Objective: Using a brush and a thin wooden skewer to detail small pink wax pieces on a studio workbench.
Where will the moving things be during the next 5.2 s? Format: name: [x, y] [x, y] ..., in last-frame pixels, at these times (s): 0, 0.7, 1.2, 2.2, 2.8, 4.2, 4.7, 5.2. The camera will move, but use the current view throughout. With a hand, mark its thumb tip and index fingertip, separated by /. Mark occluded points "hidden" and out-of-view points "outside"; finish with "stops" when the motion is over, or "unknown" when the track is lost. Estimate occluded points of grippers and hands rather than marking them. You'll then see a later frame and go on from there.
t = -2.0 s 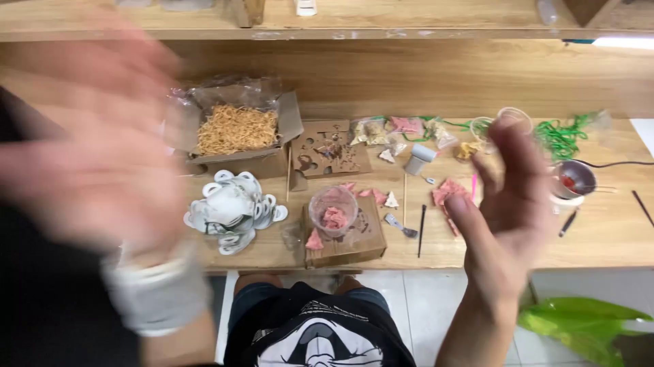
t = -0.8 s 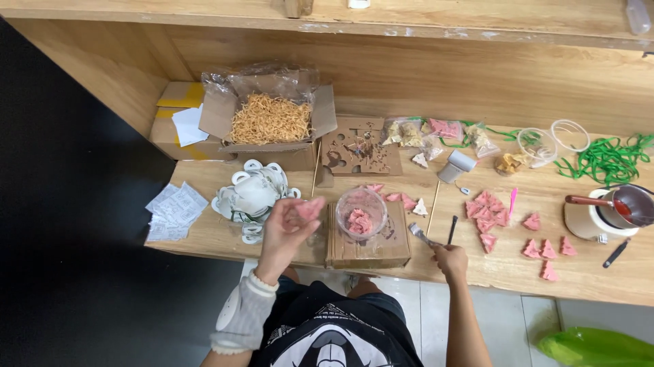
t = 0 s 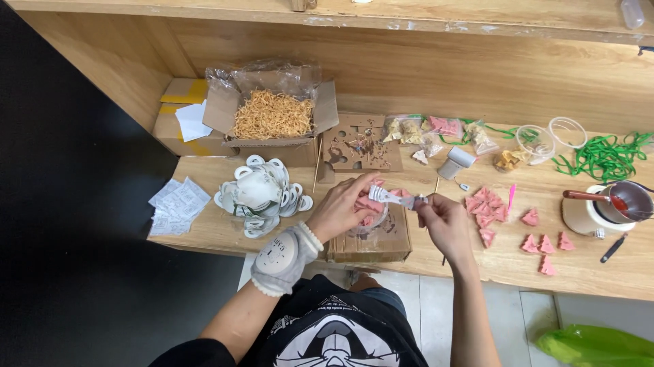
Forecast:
small metal fork: [396, 199] [433, 194] [402, 193] [394, 199] [408, 201] [452, 196] [441, 192] [381, 202]
left hand: [372, 215]/[379, 177] [366, 214]/[366, 170] [363, 213]/[365, 176] [367, 214]/[365, 191] [369, 212]/[360, 188] [369, 214]/[362, 180] stops
right hand: [431, 203]/[427, 215] [428, 193]/[424, 202] [424, 192]/[418, 200] [429, 200]/[430, 211] [420, 198]/[422, 209] [423, 195]/[429, 208] [417, 197]/[418, 211] [413, 196]/[413, 208]

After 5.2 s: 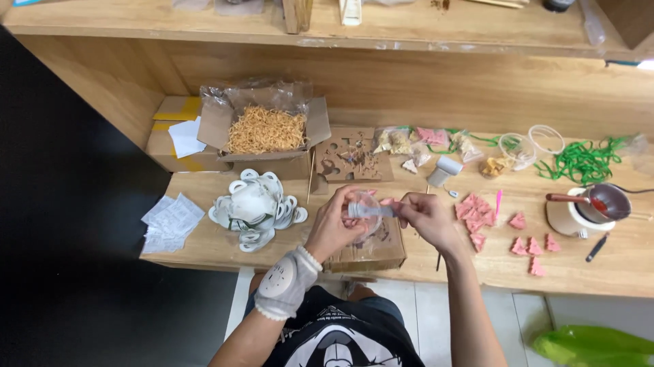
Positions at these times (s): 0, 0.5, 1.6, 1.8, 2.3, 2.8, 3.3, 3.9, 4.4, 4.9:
pink tree-shaped wax piece: [356, 211] [342, 201] [363, 206] [362, 207] [359, 207] [361, 212] [355, 204] [360, 206] [355, 198] [354, 208]
small metal fork: [376, 211] [393, 232] hidden hidden hidden hidden hidden hidden hidden hidden
left hand: [363, 226]/[355, 189] [328, 197]/[340, 200] [357, 211]/[357, 195] [358, 211]/[356, 190] [351, 207]/[349, 192] [358, 211]/[359, 204] [350, 203]/[343, 182] [348, 202]/[346, 182] [345, 201]/[340, 186] [334, 193]/[360, 189]
right hand: [406, 204]/[406, 216] [407, 229]/[403, 241] [375, 211]/[373, 199] [374, 212]/[372, 199] [374, 209]/[373, 199] [363, 212]/[365, 207] [368, 214]/[368, 202] [371, 211]/[368, 204] [359, 209]/[367, 201] [361, 209]/[365, 207]

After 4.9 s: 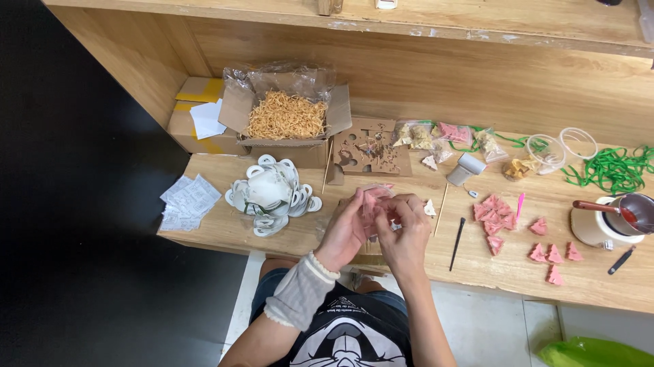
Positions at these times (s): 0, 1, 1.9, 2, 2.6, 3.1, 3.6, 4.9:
pink tree-shaped wax piece: [372, 207] [398, 204] [399, 215] [400, 216] [404, 216] [514, 242] [591, 285] [495, 231]
small clear plastic wrapper: hidden hidden [325, 230] [325, 230] [324, 236] [379, 260] [485, 253] hidden
left hand: [353, 190]/[379, 187] [301, 209]/[315, 203] [305, 232]/[309, 214] [311, 234]/[318, 211] [318, 242]/[330, 228] [370, 260]/[387, 253] [482, 258]/[491, 256] [477, 211]/[497, 233]
right hand: [380, 209]/[383, 206] [411, 209]/[410, 208] [412, 219]/[412, 216] [411, 220]/[412, 218] [419, 221]/[417, 220] [524, 250]/[521, 249] [607, 290]/[609, 293] [515, 236]/[520, 232]

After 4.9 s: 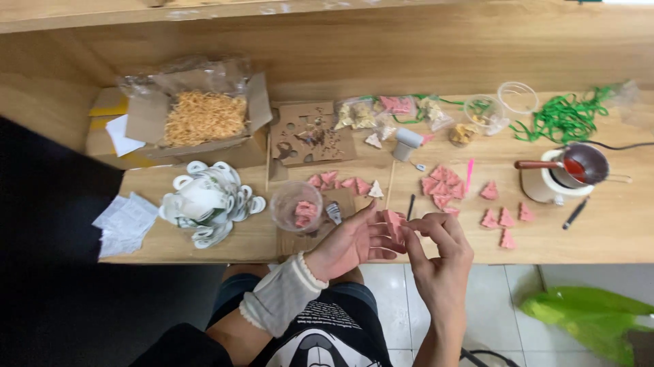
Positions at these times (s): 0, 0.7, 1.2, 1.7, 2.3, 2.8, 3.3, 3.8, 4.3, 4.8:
pink tree-shaped wax piece: [394, 225] [265, 215] [271, 218] [274, 219] [277, 220] [287, 217] stops
small metal fork: [336, 216] [336, 216] [348, 230] [313, 207] [314, 203] [314, 204] [311, 206] [315, 204] [307, 208] [314, 204]
left hand: [375, 206]/[404, 224] [239, 212]/[265, 203] [247, 212]/[272, 201] [273, 216]/[287, 195] stops
right hand: [412, 229]/[415, 224] [376, 213]/[383, 222] [361, 233]/[368, 233] [332, 203]/[330, 200] [332, 198]/[332, 197] [333, 199]/[335, 197] [331, 200]/[334, 197] [337, 199]/[338, 198] [330, 203]/[331, 201] [332, 202]/[333, 200]

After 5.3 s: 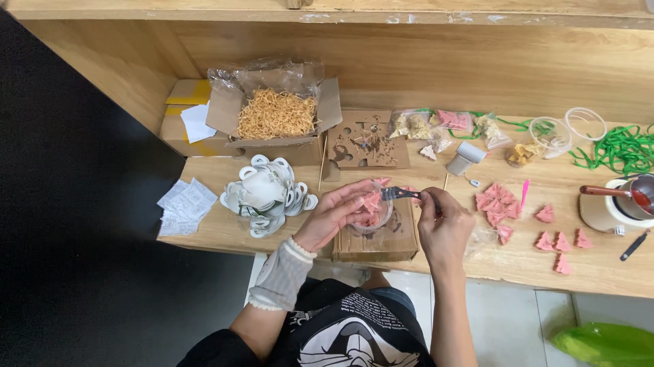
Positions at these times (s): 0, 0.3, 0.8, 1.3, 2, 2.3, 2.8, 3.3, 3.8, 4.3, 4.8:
small metal fork: [408, 194] [412, 199] [401, 199] [402, 198] [395, 203] [406, 197] [406, 195] [405, 197] [406, 199] [409, 193] [396, 193]
left hand: [361, 200]/[373, 184] [359, 196]/[371, 187] [363, 195]/[375, 189] [366, 199]/[376, 187] [365, 196]/[376, 184] [365, 196]/[376, 185] [365, 197]/[377, 186] [366, 196]/[375, 183] [360, 190]/[369, 183] [370, 207]/[381, 184] [376, 214]/[385, 181]

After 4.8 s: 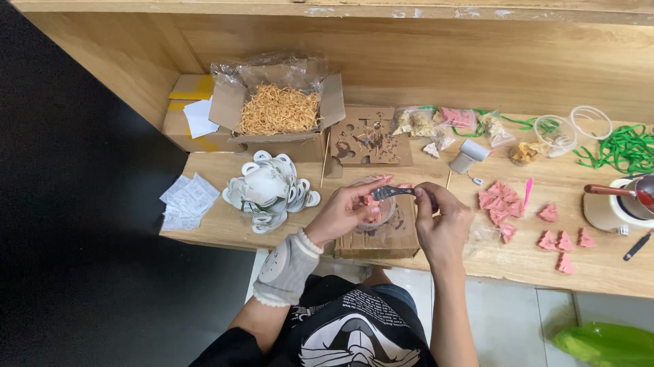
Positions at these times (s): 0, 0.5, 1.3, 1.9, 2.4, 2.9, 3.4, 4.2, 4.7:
small metal fork: [400, 191] [404, 189] [395, 194] [401, 192] [400, 192] [405, 194] [405, 193] [412, 205] [419, 208]
left hand: [378, 211]/[388, 179] [380, 214]/[389, 178] [377, 213]/[393, 183] [375, 212]/[391, 179] [371, 213]/[389, 182] [370, 216]/[388, 187] [364, 215]/[382, 189] [354, 186]/[370, 180] [351, 183]/[368, 175]
right hand: [419, 190]/[420, 188] [422, 189]/[424, 186] [415, 191]/[415, 188] [422, 191]/[421, 188] [418, 192]/[418, 188] [421, 193]/[421, 191] [419, 193]/[418, 189] [427, 201]/[425, 200] [431, 204]/[428, 199]

